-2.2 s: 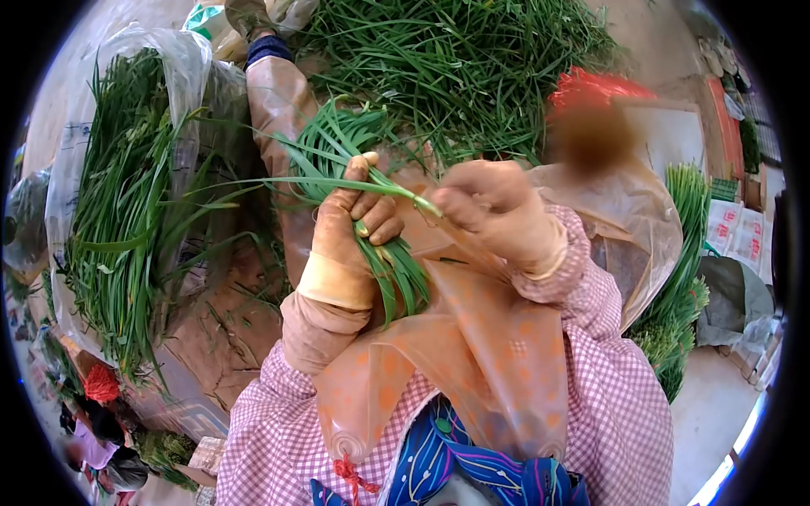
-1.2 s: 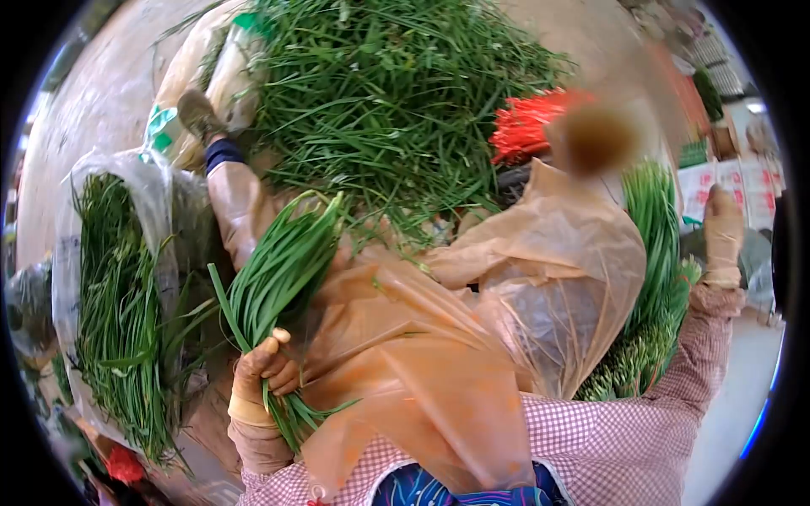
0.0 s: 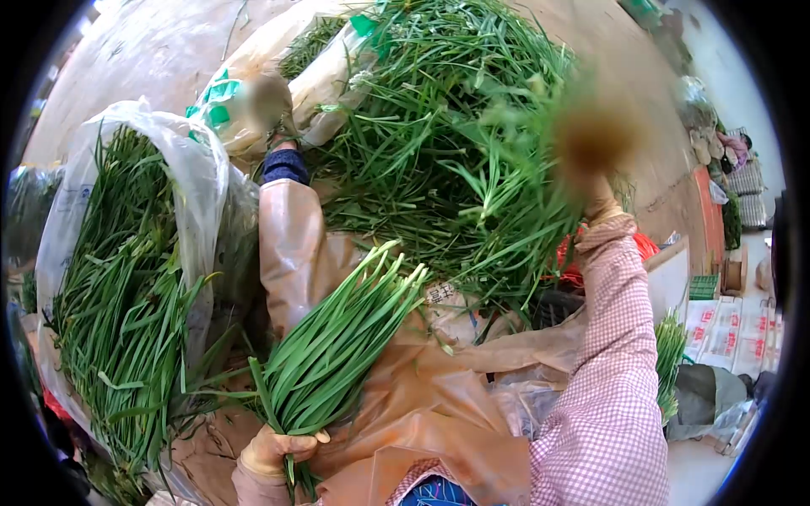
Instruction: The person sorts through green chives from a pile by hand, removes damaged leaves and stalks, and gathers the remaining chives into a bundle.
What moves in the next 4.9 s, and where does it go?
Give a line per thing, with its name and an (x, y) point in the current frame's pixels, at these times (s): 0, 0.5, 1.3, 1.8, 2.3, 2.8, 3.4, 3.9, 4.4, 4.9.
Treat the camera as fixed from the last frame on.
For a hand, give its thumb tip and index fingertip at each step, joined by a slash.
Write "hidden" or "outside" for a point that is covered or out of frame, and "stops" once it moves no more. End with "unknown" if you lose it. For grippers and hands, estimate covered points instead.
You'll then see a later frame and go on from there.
bundle of green chives: (329, 357) (334, 353) (335, 345) (353, 362) (369, 398) (370, 403) (375, 392) (387, 395) (394, 385) (398, 397)
small sprig of chive stalks: (506, 183) (468, 195) (459, 234) (468, 289) (514, 335) (423, 377) (432, 365) (458, 364) (462, 341) (491, 324)
left hand: (308, 444)/(318, 436) (314, 448)/(317, 420) (307, 420)/(321, 417) (383, 382)/(395, 375) (388, 384)/(383, 399) (401, 392)/(410, 397) (429, 403)/(423, 392) (439, 411)/(438, 406) (450, 412)/(447, 397) (449, 420)/(445, 409)
right hand: (564, 161)/(560, 152) (520, 95)/(520, 92) (446, 252)/(441, 261) (475, 347)/(450, 350) (483, 360)/(470, 359) (431, 419)/(424, 406) (457, 420)/(447, 410) (466, 415)/(461, 402) (478, 398)/(469, 386) (496, 380)/(483, 375)

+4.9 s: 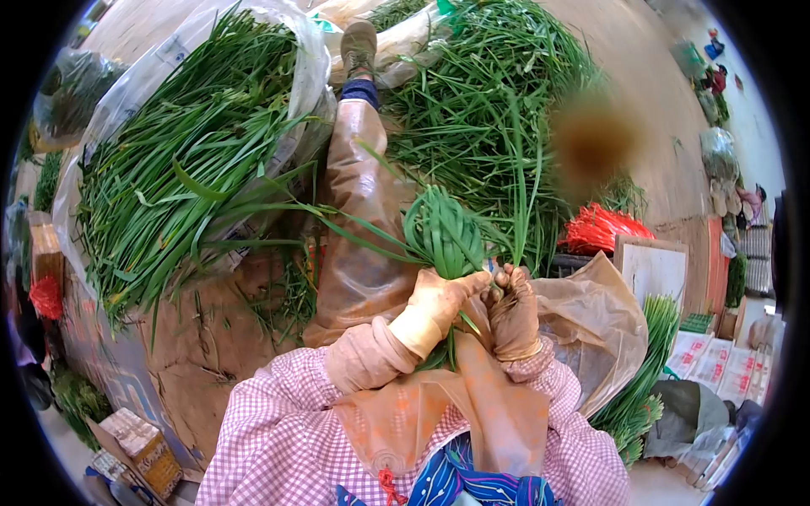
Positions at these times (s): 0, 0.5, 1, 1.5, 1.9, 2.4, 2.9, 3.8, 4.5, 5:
bundle of green chives: (444, 248) (436, 248) (420, 243) (432, 214) (440, 183) (432, 194) (447, 180) (470, 232) (448, 249) (504, 239)
small sprig of chive stalks: (520, 221) (557, 237) (736, 357) hidden hidden hidden hidden hidden hidden hidden
chive stalk with long leaves: hidden hidden hidden hidden hidden (607, 113) (643, 124) (568, 324) (628, 315) hidden
left hand: (487, 275)/(482, 271) (468, 262)/(467, 268) (429, 258)/(437, 258) (435, 239)/(437, 244) (443, 223)/(443, 224) (439, 234)/(430, 231) (449, 216)/(449, 224) (490, 256)/(486, 241) (461, 257)/(465, 258) (520, 229)/(521, 232)
right hand: (521, 270)/(509, 267) (564, 277)/(557, 271) (740, 395)/(739, 387) (659, 205)/(658, 205) (608, 108)/(607, 115) (617, 111)/(615, 111) (663, 115)/(662, 117) (536, 250)/(531, 241) (701, 292)/(697, 283) (682, 312)/(685, 303)

